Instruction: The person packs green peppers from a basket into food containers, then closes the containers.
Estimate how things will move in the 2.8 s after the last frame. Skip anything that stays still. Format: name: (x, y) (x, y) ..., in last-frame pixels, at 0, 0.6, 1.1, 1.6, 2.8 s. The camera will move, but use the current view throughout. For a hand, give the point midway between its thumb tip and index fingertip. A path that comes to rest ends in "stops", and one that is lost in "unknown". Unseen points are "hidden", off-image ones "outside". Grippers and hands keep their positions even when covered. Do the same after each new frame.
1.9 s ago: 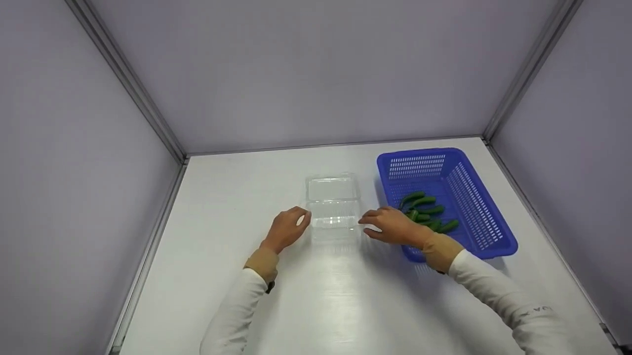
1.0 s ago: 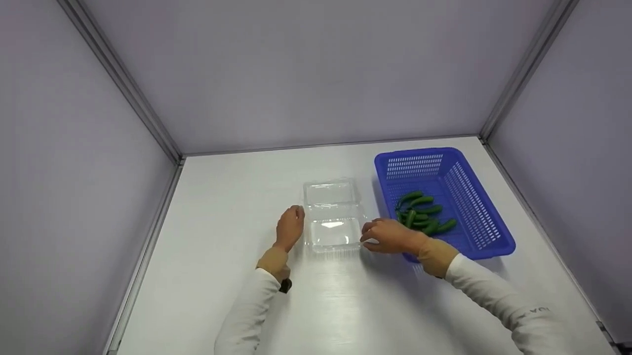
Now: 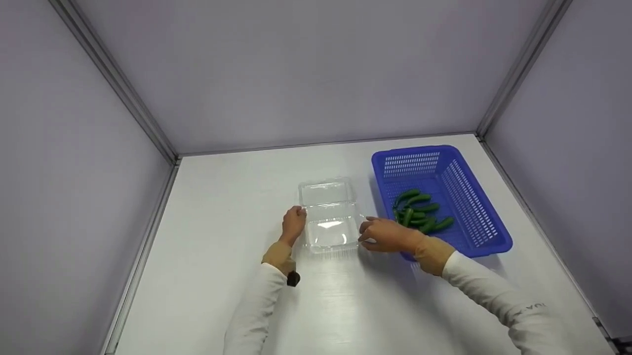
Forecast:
right hand: (361, 241) (362, 240) (361, 241) (361, 241) (393, 213)

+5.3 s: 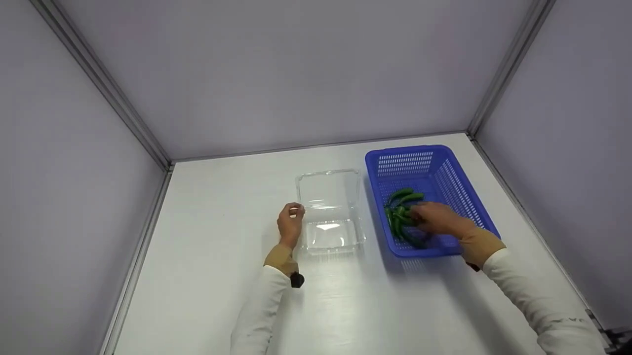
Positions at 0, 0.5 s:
green pepper: (405, 218) (399, 205)
right hand: (415, 223) (404, 209)

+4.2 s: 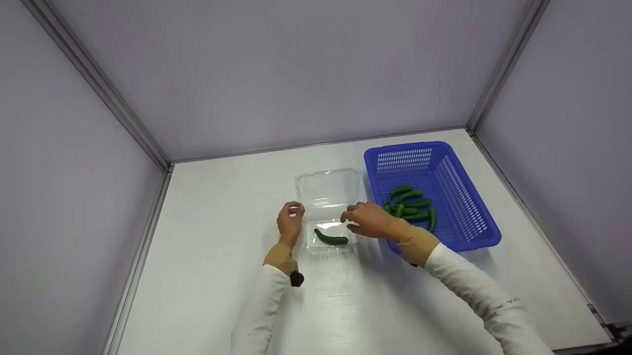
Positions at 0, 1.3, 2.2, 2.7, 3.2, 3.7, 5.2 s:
green pepper: hidden hidden (405, 228) (407, 230) (408, 230) (407, 227) (404, 211)
right hand: (345, 223) (402, 223) (406, 228) (406, 231) (406, 232) (410, 227) (405, 209)

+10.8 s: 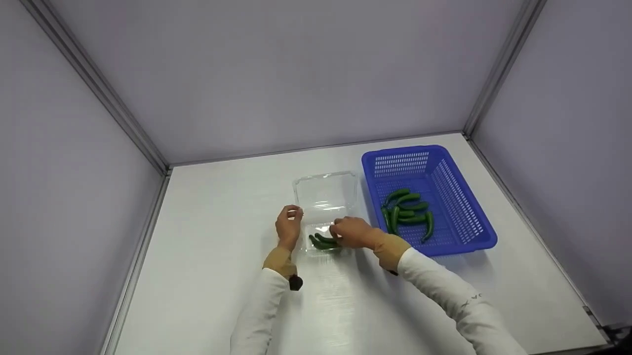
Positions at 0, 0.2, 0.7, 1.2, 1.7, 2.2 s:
right hand: (339, 237) (340, 238) (346, 233) (355, 223) (364, 217) (377, 206)

